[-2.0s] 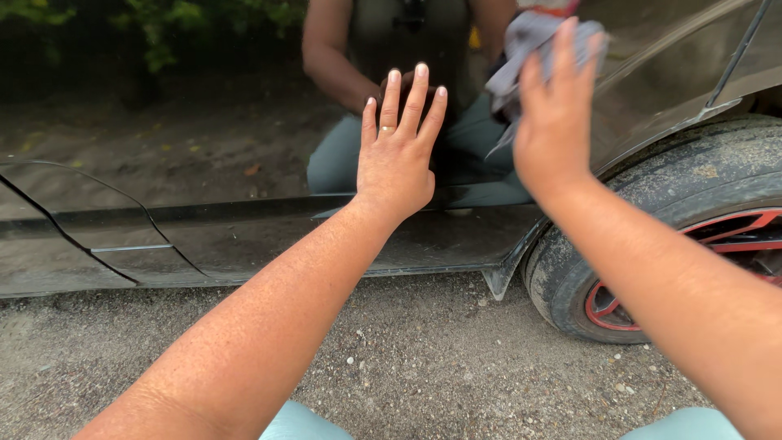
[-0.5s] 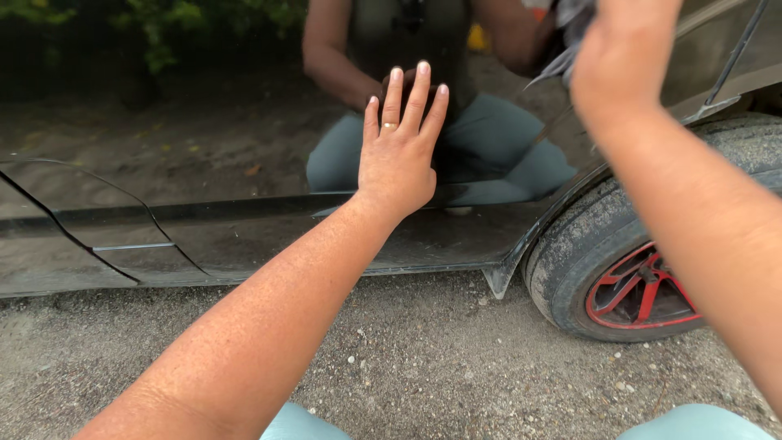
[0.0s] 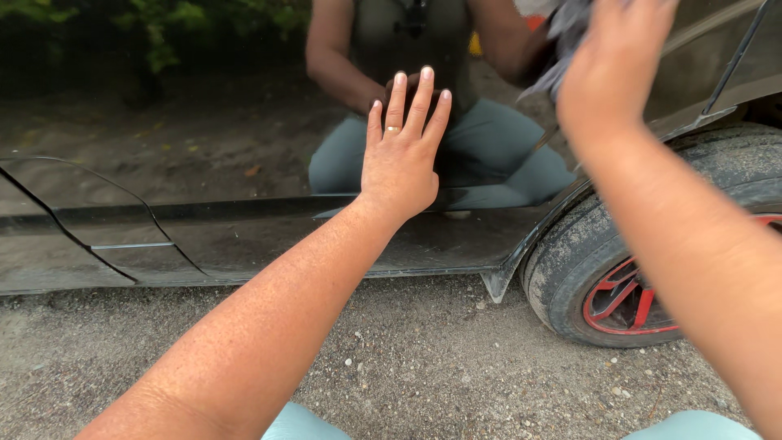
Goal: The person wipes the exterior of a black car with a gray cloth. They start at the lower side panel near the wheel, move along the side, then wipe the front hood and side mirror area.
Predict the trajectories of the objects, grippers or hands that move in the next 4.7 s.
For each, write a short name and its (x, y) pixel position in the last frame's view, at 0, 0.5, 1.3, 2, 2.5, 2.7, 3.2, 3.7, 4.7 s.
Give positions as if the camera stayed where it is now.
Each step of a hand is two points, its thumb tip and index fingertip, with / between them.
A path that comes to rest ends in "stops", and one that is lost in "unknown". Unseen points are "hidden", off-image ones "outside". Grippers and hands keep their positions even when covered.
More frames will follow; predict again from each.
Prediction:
gray cloth: (569, 39) (574, 69) (572, 17) outside outside outside outside outside outside
left hand: (416, 165)/(445, 92) (414, 165)/(446, 93) (447, 100)/(480, 24) outside outside outside outside unknown
right hand: (598, 34)/outside (573, 111)/(570, 68) (593, 39)/outside outside outside outside outside outside outside

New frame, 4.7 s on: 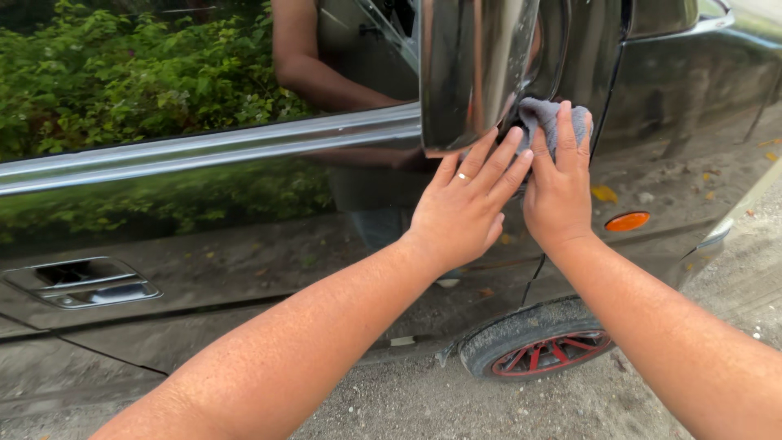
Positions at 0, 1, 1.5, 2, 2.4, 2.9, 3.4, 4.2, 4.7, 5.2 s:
gray cloth: (547, 122) (607, 84) (569, 43) (606, 44) (705, 15) (775, 7) (773, 33) (770, 27) outside (779, 24)
left hand: (495, 219)/(525, 153) (612, 162)/(614, 88) (558, 170)/(573, 149) (598, 139)/(619, 104) (644, 123)/(673, 69) (741, 73)/(768, 4) (736, 69)/(756, 8) (736, 68)/(742, 16) (733, 73)/(736, 21) outside
right hand: (535, 161)/(534, 125) (561, 131)/(558, 98) (582, 79)/(566, 47) (589, 101)/(589, 65) (685, 67)/(700, 17) (762, 52)/(762, 18) outside/(776, 5) (779, 24)/(768, 18) outside outside/(774, 2)

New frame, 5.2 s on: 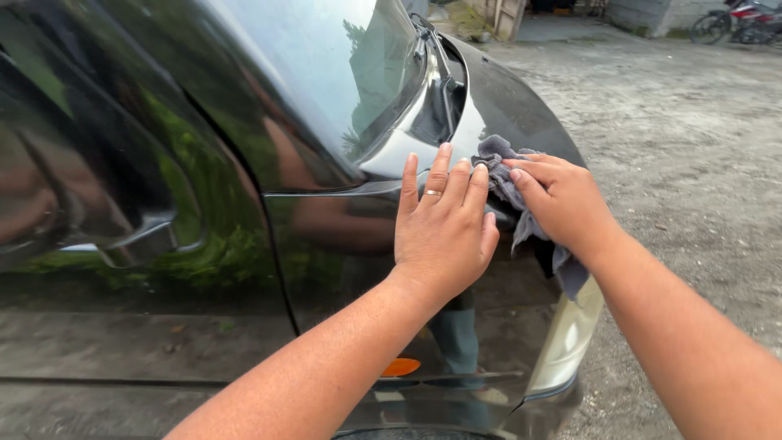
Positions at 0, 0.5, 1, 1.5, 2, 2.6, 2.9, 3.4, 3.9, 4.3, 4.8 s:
gray cloth: (511, 181) (535, 170) (531, 170) (526, 166) (528, 145) (564, 150) (562, 143) (554, 139) (548, 128) (544, 116) (557, 111)
left hand: (488, 218)/(479, 164) (538, 179)/(508, 139) (529, 181)/(498, 140) (528, 182)/(495, 136) (538, 165)/(495, 128) (549, 163)/(516, 129) (546, 164)/(514, 131) (544, 146)/(508, 118) (554, 125)/(511, 103) (556, 120)/(513, 101) (572, 113)/(538, 96)
right hand: (515, 173)/(507, 159) (536, 169)/(522, 153) (541, 179)/(526, 162) (537, 181)/(522, 162) (536, 148)/(523, 135) (576, 166)/(563, 148) (574, 152)/(560, 135) (565, 152)/(552, 131) (558, 147)/(545, 129) (555, 134)/(544, 118) (563, 121)/(553, 109)

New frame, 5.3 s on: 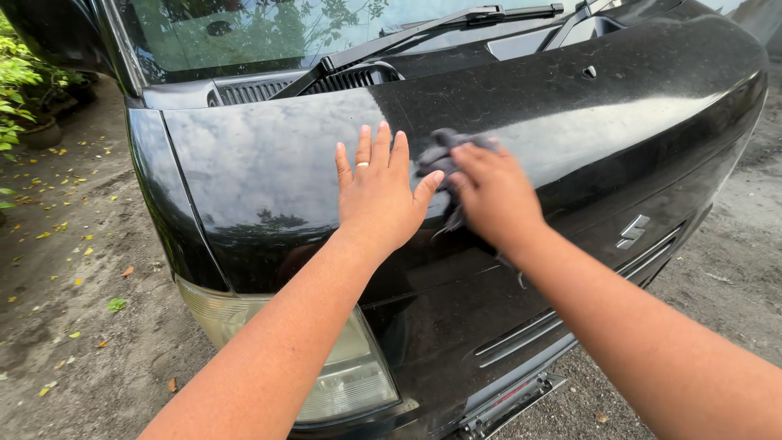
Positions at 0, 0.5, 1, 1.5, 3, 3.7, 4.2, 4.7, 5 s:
gray cloth: (447, 161) (478, 151) (472, 120) (408, 103) (291, 167) (379, 89) (397, 101) (448, 100) (489, 89)
left hand: (438, 176)/(395, 134) (439, 177)/(397, 136) (439, 155)/(401, 116) (418, 122)/(382, 85) (293, 101)/(257, 79) (357, 120)/(316, 92) (415, 118)/(374, 91) (457, 113)/(413, 89) (486, 116)/(439, 93)
right hand: (452, 176)/(452, 150) (482, 155)/(483, 131) (478, 127)/(479, 108) (414, 120)/(410, 96) (284, 179)/(274, 162) (388, 96)/(384, 77) (411, 120)/(403, 101) (455, 126)/(445, 105) (499, 101)/(493, 80)

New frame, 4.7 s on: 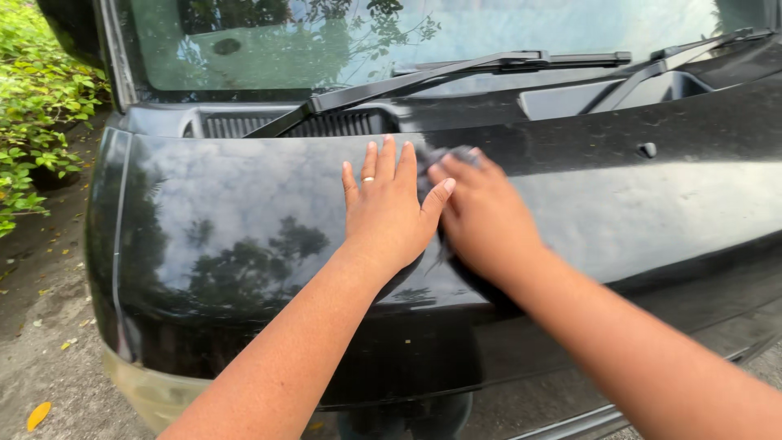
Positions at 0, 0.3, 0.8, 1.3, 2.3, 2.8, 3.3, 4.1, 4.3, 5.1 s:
gray cloth: (442, 166) (498, 159) (534, 193) (557, 199) (505, 138) (550, 122) (551, 134) (660, 156) (675, 162) (746, 138)
left hand: (448, 186)/(403, 147) (485, 195)/(436, 155) (518, 202)/(468, 163) (534, 216)/(486, 172) (517, 175)/(470, 137) (524, 178)/(478, 140) (564, 174)/(518, 132) (654, 163)/(600, 129) (667, 163)/(611, 131) (672, 184)/(626, 141)
right hand: (447, 199)/(439, 172) (508, 177)/(506, 149) (544, 223)/(539, 191) (571, 231)/(567, 199) (510, 157)/(509, 131) (558, 128)/(560, 107) (559, 153)/(557, 126) (651, 201)/(642, 167) (684, 203)/(678, 168) (752, 158)/(750, 133)

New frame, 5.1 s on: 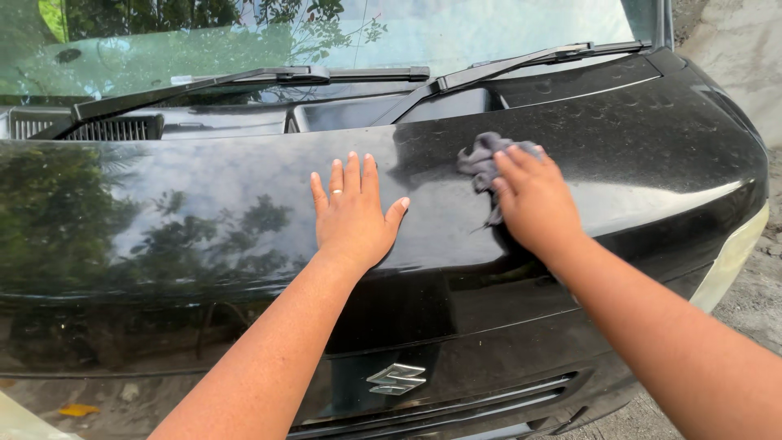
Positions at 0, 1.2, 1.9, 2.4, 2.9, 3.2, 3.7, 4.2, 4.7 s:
gray cloth: (489, 161) (412, 137) (477, 117) (417, 139) (449, 133) (486, 121) (507, 139) (543, 128) (605, 116)
left hand: (403, 203)/(364, 158) (397, 202)/(365, 157) (407, 178)/(375, 139) (410, 174)/(379, 136) (445, 148)/(418, 116) (481, 152)/(446, 119) (516, 146)/(472, 115) (549, 154)/(501, 124) (577, 160)/(529, 129)
right hand: (493, 182)/(495, 156) (418, 153)/(415, 130) (482, 118)/(485, 102) (431, 159)/(428, 136) (456, 166)/(453, 140) (497, 136)/(494, 114) (513, 166)/(505, 144) (553, 152)/(550, 131) (607, 132)/(606, 113)

